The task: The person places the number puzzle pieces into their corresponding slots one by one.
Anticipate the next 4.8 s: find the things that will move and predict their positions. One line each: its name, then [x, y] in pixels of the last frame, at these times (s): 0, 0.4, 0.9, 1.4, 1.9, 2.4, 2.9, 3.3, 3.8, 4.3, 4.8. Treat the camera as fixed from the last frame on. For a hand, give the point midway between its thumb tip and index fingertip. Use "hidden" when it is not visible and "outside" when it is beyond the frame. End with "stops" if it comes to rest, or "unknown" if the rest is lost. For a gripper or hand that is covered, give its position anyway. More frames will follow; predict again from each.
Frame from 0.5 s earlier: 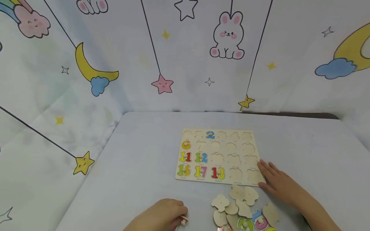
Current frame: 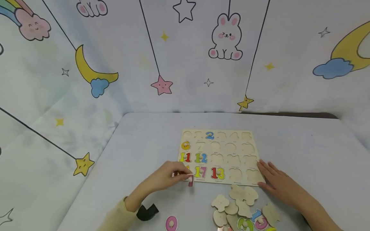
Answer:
pink number 7 puzzle piece: [190, 180] [197, 145] [202, 145] stops
pink number 0 puzzle piece: [172, 224] [172, 224] [172, 224] [172, 224] [172, 224] [172, 224] [172, 224] [171, 228] [176, 213] [180, 157] [186, 133]
left hand: [192, 179] [198, 144] [204, 141] [203, 144] [204, 144] [193, 160] [177, 223] outside [180, 216] [183, 155] [189, 132]

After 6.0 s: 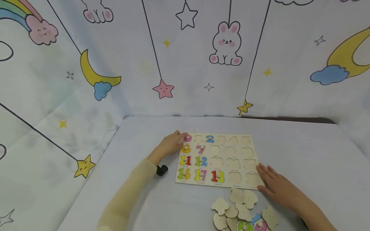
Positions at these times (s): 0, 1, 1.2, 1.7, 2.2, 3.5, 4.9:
yellow and green number 13 puzzle piece: [220, 206] [222, 209] [221, 206] [221, 199] [218, 188] [219, 162] [217, 161]
left hand: [187, 141] [223, 212] [222, 208] [221, 199] [222, 188] [221, 161] outside

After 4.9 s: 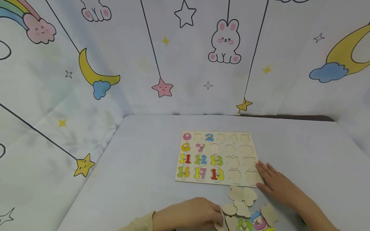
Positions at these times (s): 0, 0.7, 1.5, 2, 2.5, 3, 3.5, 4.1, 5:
yellow number 8 puzzle piece: [219, 225] [220, 186] [225, 147] [214, 146] stops
green number 9 puzzle piece: [230, 209] [230, 209] [230, 209] [230, 209] [230, 209] [230, 209] [233, 213] [228, 211] [231, 145]
left hand: [220, 230] [222, 183] [226, 143] [216, 142] [217, 145] [225, 180] [237, 217] [230, 217] [233, 142]

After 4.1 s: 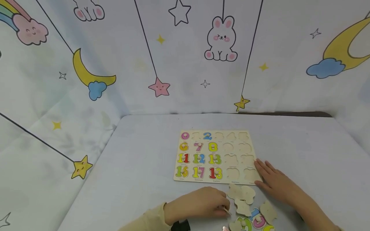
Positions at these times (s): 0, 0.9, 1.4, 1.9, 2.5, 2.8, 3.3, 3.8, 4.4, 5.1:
green number 9 puzzle piece: [227, 210] [229, 143] [229, 146] stops
yellow and green number 19 puzzle piece: [235, 191] [235, 191] [235, 191] [235, 191] [235, 191] [235, 191] [236, 190] [237, 190] [229, 193] [233, 162]
left hand: [229, 216] [231, 141] [231, 144] [231, 148] [228, 160] [226, 170] [239, 200] [237, 199] [234, 191] [237, 159]

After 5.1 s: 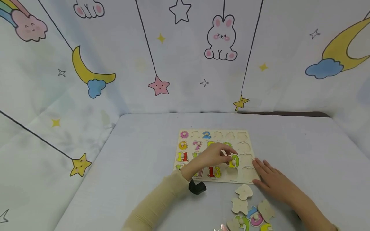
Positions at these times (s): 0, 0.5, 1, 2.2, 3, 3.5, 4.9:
yellow and green number 19 puzzle piece: [232, 161] [232, 172] stops
blue and pink number 20 puzzle piece: [244, 192] [244, 192] [244, 192] [237, 199] [239, 173] [249, 167] [249, 171]
left hand: [236, 158] [234, 169] [231, 177] [240, 201] [241, 170] [249, 164] [257, 193]

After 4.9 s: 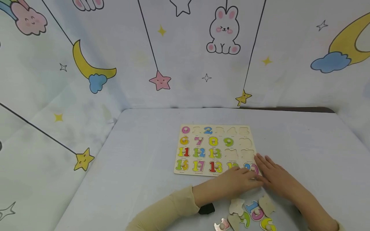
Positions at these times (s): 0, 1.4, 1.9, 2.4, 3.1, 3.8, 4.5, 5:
yellow and red number 15 puzzle piece: [267, 205] [251, 175] [238, 149] [242, 151] [246, 150] [249, 155] stops
left hand: [258, 189] [250, 170] [240, 148] [240, 149] [247, 147] [247, 153] [244, 170] [239, 206]

